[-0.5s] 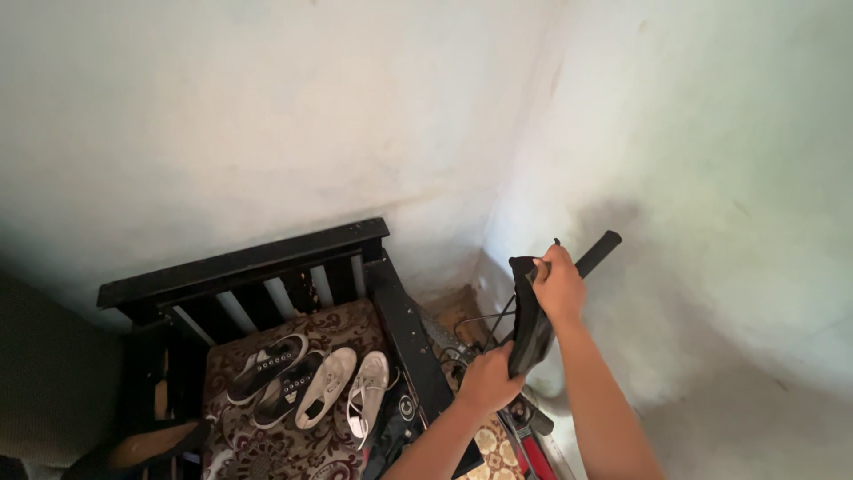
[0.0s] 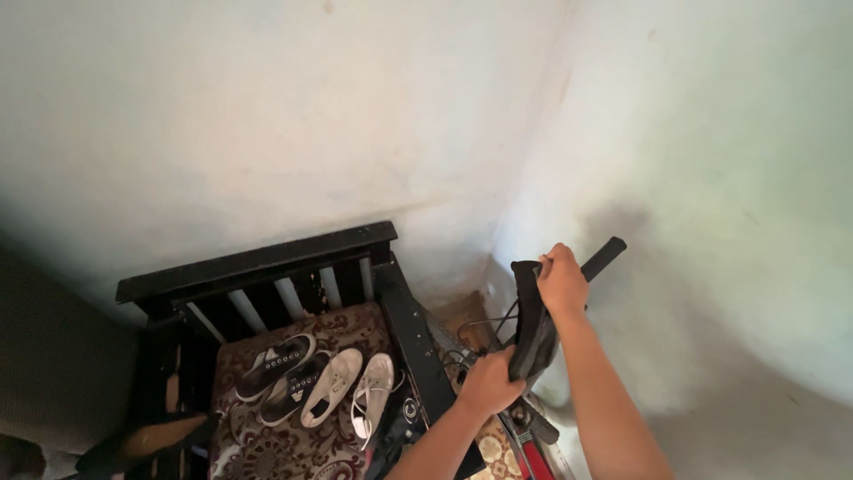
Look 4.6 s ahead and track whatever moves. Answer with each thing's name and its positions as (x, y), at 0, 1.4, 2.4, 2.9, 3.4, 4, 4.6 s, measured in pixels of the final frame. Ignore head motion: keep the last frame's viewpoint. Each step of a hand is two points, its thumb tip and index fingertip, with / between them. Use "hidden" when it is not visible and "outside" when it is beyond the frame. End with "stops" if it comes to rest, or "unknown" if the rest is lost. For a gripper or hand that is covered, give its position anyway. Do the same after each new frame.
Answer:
black folding umbrella: (532, 324) (533, 333) (504, 335) (494, 339) (502, 353) (499, 347) (486, 364)
left hand: (521, 381)/(517, 354) (515, 389)/(507, 352) (500, 379)/(480, 339) (494, 391)/(484, 362) (490, 393)/(478, 348) (495, 392)/(475, 347) (494, 391)/(461, 348)
right hand: (543, 258)/(551, 260) (561, 336)/(568, 341) (502, 354)/(511, 348) (510, 322)/(520, 325) (516, 293)/(518, 294) (514, 294)/(520, 301) (509, 351)/(509, 338)

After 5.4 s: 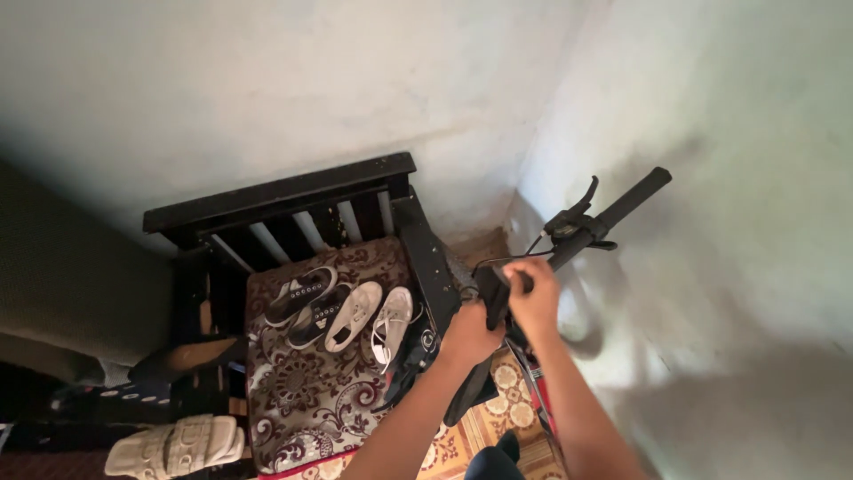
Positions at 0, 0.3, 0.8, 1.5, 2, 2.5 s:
right hand: (515, 273)/(511, 269) (515, 267)/(513, 263) (526, 279)/(525, 275) (510, 329)/(514, 323) (510, 312)/(517, 309) (508, 286)/(512, 282)

